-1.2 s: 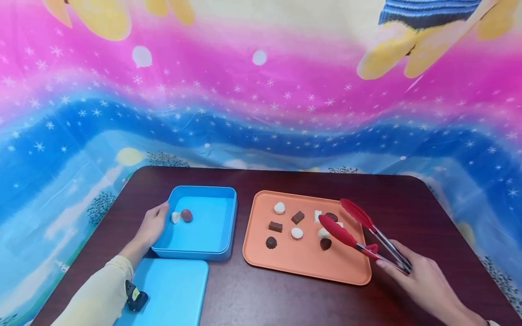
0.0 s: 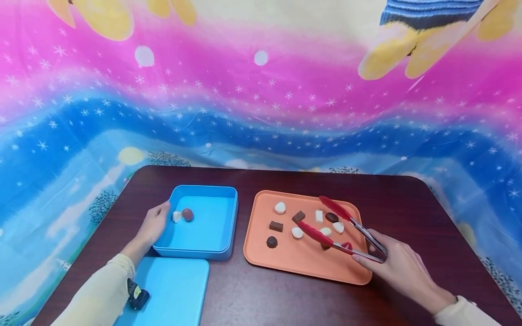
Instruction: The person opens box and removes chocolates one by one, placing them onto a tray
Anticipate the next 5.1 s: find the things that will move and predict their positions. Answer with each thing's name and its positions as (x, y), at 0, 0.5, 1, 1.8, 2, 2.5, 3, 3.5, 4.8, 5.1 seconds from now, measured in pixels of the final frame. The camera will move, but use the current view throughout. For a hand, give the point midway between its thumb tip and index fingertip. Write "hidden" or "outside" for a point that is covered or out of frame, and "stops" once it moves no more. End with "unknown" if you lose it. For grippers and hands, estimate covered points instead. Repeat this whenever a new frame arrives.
red-tipped metal tongs: (346, 235) (332, 229) (322, 225) (294, 218) (290, 217) (271, 217) (246, 220) (227, 222) (208, 219) (207, 219)
right hand: (361, 247) (347, 239) (334, 235) (307, 228) (302, 226) (282, 227) (261, 229) (240, 226) (222, 228) (221, 229)

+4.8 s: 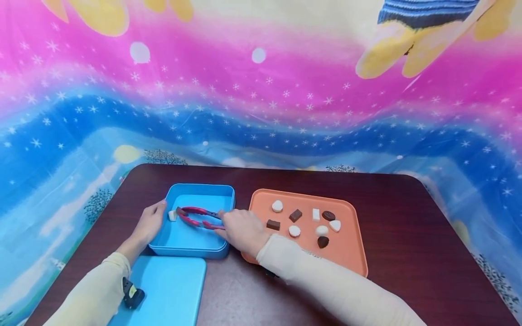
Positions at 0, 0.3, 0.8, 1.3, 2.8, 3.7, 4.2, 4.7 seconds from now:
red-tipped metal tongs: (205, 218) (204, 218) (204, 217) (204, 216) (220, 226) (256, 230) (281, 234) (300, 239)
brown oval swirl chocolate: (180, 212) (179, 211) (178, 210) (179, 205) (184, 207) (217, 208) (242, 208) (260, 214)
right hand: (219, 226) (218, 227) (217, 226) (217, 225) (233, 233) (270, 239) (294, 242) (313, 249)

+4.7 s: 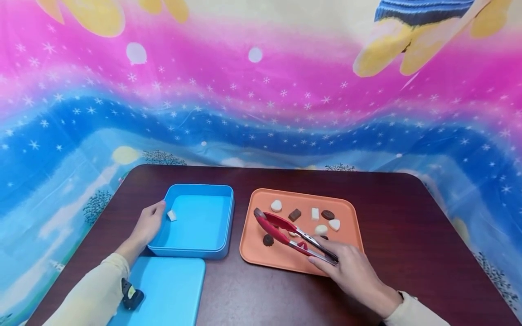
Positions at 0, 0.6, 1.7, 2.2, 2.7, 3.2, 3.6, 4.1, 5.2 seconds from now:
red-tipped metal tongs: (299, 238) (320, 251) (335, 269) (342, 262) (331, 248) (309, 241) (291, 232) (269, 226) (233, 219)
brown oval swirl chocolate: (259, 214) (278, 228) (288, 249) stops
right hand: (312, 248) (336, 262) (352, 277) (359, 269) (344, 256) (320, 247) (303, 240) (284, 239) (249, 232)

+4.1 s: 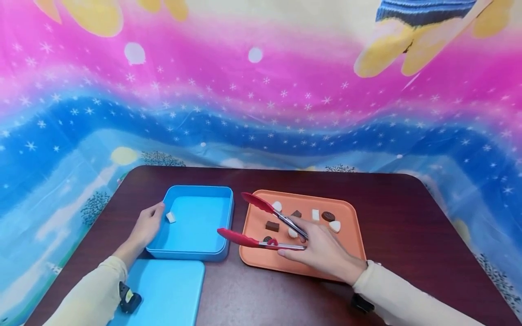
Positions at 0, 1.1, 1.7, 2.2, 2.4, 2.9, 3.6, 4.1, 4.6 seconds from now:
red-tipped metal tongs: (269, 228) (233, 221) (221, 223) (208, 222) (203, 222) (199, 220) (200, 217) stops
right hand: (284, 241) (250, 234) (234, 230) (221, 224) (216, 224) stops

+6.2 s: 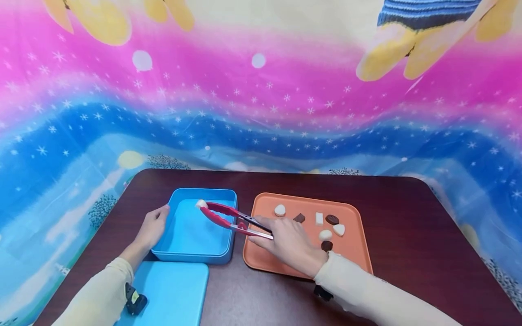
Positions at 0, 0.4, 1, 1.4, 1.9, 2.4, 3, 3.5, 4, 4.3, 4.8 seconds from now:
red-tipped metal tongs: (240, 223) (259, 230) (283, 235) (295, 239) (306, 233) (329, 229) (349, 247) (356, 264) (358, 275) stops
white triangular chocolate: (201, 204) (219, 211) (242, 213) (253, 217) (265, 209) (289, 203) (306, 220) (308, 239) (308, 255) (309, 260) (309, 259)
right hand: (253, 230) (272, 239) (294, 243) (308, 247) (320, 241) (343, 238) (364, 255) (375, 275) (379, 285) stops

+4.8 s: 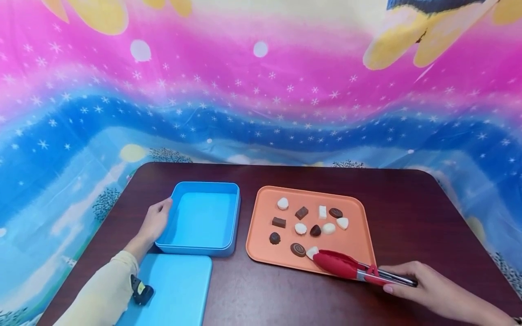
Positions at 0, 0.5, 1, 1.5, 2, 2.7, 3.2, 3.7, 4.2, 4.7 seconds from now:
red-tipped metal tongs: (364, 271) (367, 265) (372, 251) (370, 246) (371, 238) (381, 221) (390, 216) (396, 212) (401, 211) (406, 214)
right hand: (385, 279) (386, 272) (392, 261) (389, 253) (387, 246) (398, 232) (405, 228) (413, 224) (418, 224) (419, 228)

